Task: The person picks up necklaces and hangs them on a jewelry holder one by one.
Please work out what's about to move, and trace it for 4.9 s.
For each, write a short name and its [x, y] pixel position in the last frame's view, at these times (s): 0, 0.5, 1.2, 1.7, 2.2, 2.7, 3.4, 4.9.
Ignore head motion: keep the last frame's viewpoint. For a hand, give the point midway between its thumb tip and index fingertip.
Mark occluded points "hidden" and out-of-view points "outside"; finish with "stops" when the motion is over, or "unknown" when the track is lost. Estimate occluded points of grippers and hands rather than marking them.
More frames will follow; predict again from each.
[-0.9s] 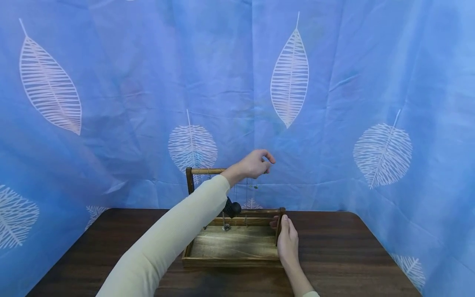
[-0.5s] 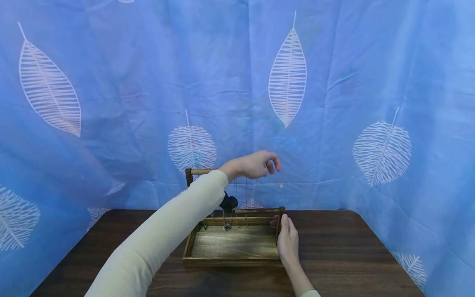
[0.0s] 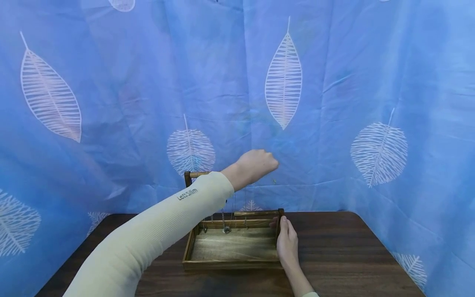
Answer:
thin chain necklace: [274, 177] [269, 169] [258, 175] [261, 176] [263, 173] [255, 174] [252, 181] [251, 190]
left hand: [271, 170] [268, 169] [272, 165] [276, 158] [272, 160] [265, 160] [268, 168] [270, 175]

